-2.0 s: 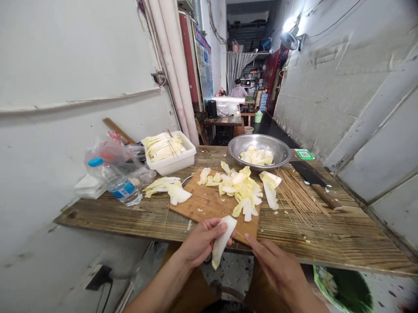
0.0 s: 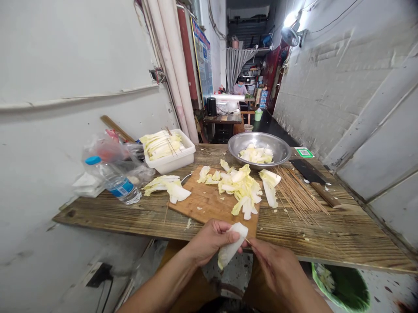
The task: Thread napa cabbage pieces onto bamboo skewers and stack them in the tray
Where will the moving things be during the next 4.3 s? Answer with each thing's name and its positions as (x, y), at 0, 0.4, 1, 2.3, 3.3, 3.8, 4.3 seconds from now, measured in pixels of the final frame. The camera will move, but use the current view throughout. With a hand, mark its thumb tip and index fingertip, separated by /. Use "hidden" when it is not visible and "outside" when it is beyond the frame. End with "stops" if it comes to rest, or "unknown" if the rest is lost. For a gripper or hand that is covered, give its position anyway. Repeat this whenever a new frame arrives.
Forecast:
bamboo skewer: (248, 241) (248, 241) (248, 241) (249, 240) (239, 231) (236, 227) (246, 217)
broad white cabbage piece: (232, 245) (233, 246) (232, 247) (233, 243) (232, 247) (227, 243) (240, 228)
left hand: (240, 235)/(244, 241) (242, 235)/(246, 241) (241, 236)/(245, 240) (241, 236)/(245, 245) (240, 233)/(245, 241) (232, 225)/(241, 234) (169, 200)/(175, 189)
right hand: (256, 251)/(243, 251) (254, 247)/(242, 251) (254, 248)/(237, 241) (254, 247)/(239, 238) (250, 240)/(239, 240) (245, 232)/(237, 237) (257, 237)/(250, 231)

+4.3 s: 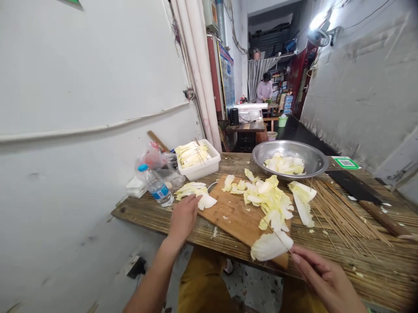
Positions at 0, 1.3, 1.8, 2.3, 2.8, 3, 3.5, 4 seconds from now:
bamboo skewer: (277, 235) (266, 244) (267, 243) (270, 246) (274, 249) (275, 249) (276, 247) (274, 243)
broad white cabbage piece: (271, 246) (267, 259) (269, 259) (270, 262) (273, 267) (274, 268) (274, 267) (272, 262)
tapered white cabbage piece: (206, 201) (238, 233) (238, 237) (240, 234) (245, 238) stops
left hand: (198, 206)/(204, 197) (239, 221)/(241, 220) (243, 224)/(245, 227) (246, 224)/(247, 228) (253, 230)/(255, 236) (254, 230)/(255, 237) (255, 233)/(256, 232) (255, 234)/(255, 238)
right hand: (291, 260)/(282, 251) (288, 265)/(273, 255) (287, 265)/(273, 256) (288, 266)/(274, 256) (293, 268)/(276, 259) (293, 267)/(276, 259) (294, 265)/(278, 256) (290, 259)/(276, 252)

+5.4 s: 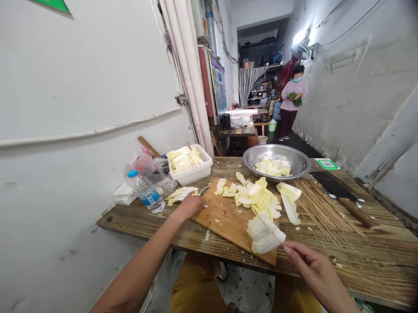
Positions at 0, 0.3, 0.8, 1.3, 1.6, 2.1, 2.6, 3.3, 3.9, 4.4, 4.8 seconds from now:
bamboo skewer: (270, 230) (266, 234) (260, 239) (262, 240) (263, 240) (264, 241) (264, 241) (261, 239) stops
broad white cabbage piece: (268, 241) (264, 244) (261, 255) (262, 255) (263, 256) (265, 256) (265, 256) (262, 258) stops
tapered white cabbage piece: (260, 226) (256, 228) (251, 241) (252, 242) (253, 242) (254, 243) (254, 242) (251, 243) stops
small narrow cabbage piece: hidden (224, 209) (231, 226) (235, 228) (237, 229) (238, 230) (239, 229) (233, 228) stops
right hand: (285, 250)/(276, 243) (280, 251)/(271, 247) (277, 256)/(266, 254) (278, 256)/(266, 253) (279, 257)/(267, 254) (281, 259)/(268, 253) (281, 258)/(268, 254) (278, 257)/(266, 251) (276, 256)/(264, 252) (277, 258)/(266, 252) (279, 258)/(266, 252)

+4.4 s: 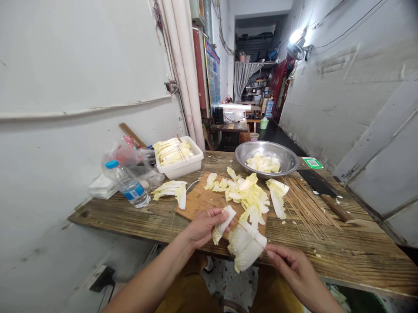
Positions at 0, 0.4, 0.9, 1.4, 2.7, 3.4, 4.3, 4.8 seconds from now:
bamboo skewer: (250, 235) (250, 235) (250, 235) (251, 233) (248, 231) (247, 233) (215, 214) hidden
broad white cabbage piece: (250, 252) (250, 252) (250, 254) (250, 254) (247, 250) (246, 252) (231, 212) (228, 220)
tapered white cabbage piece: (240, 239) (240, 239) (240, 240) (240, 239) (238, 240) (237, 242) (228, 205) (224, 214)
small narrow cabbage piece: (223, 224) (225, 225) (226, 224) (227, 226) (229, 229) (229, 234) (223, 201) (219, 210)
left hand: (230, 215)/(231, 219) (232, 216)/(233, 220) (234, 216)/(234, 223) (236, 218)/(239, 222) (239, 224)/(237, 225) (240, 226)/(237, 226) (221, 222)/(223, 215) (210, 239)/(220, 220)
right hand: (265, 252)/(254, 246) (267, 252)/(254, 246) (266, 253)/(254, 245) (267, 250)/(255, 246) (263, 248)/(251, 244) (262, 248)/(250, 246) (228, 230)/(221, 225) unknown

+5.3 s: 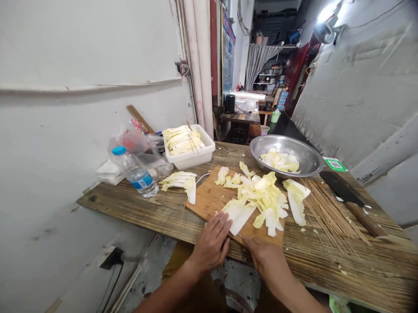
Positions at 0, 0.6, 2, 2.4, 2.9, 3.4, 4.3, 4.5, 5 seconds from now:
bamboo skewer: hidden (231, 233) (264, 229) (271, 237) (258, 249) (262, 250) (262, 252) (262, 251) (265, 255)
broad white cabbage piece: (242, 220) (241, 219) (266, 237) (274, 247) (268, 270) (272, 275) (273, 277) (273, 278) (276, 281)
tapered white cabbage piece: (237, 213) (236, 213) (255, 229) (262, 237) (256, 264) (260, 266) (261, 269) (261, 270) (264, 273)
small narrow cabbage piece: (232, 208) (230, 208) (243, 220) (250, 228) (244, 255) (248, 258) (248, 260) (247, 261) (250, 264)
cabbage piece with frilly yellow tip: (186, 182) (186, 182) (187, 180) (206, 187) (220, 243) stops
left hand: (224, 239)/(234, 221) (223, 238)/(234, 220) (194, 201)/(202, 199) (211, 191)/(216, 188) (237, 225)/(237, 230) (238, 229)/(240, 232) (242, 231)/(243, 237) stops

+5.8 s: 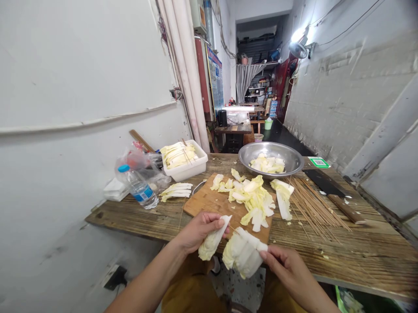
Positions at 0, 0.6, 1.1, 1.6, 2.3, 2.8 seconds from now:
bamboo skewer: (246, 240) (246, 238) (248, 238) (248, 238) (245, 235) (247, 221)
broad white cabbage piece: (253, 260) (254, 259) (255, 259) (256, 260) (253, 257) (247, 237)
tapered white cabbage piece: (244, 255) (245, 253) (246, 253) (247, 254) (244, 251) (242, 228)
small narrow cabbage piece: (233, 248) (234, 247) (235, 246) (237, 248) (235, 244) (235, 222)
cabbage piece with frilly yellow tip: (214, 238) (217, 236) (219, 237) (219, 238) (223, 239) (226, 214)
left hand: (226, 222)/(229, 227) (230, 224)/(232, 231) (229, 227)/(231, 232) (232, 229)/(233, 236) (235, 230)/(232, 232) (190, 208)/(190, 205)
right hand: (261, 252)/(267, 271) (260, 250)/(266, 268) (262, 249)/(266, 267) (261, 249)/(269, 268) (258, 247)/(264, 265) (253, 232)/(256, 244)

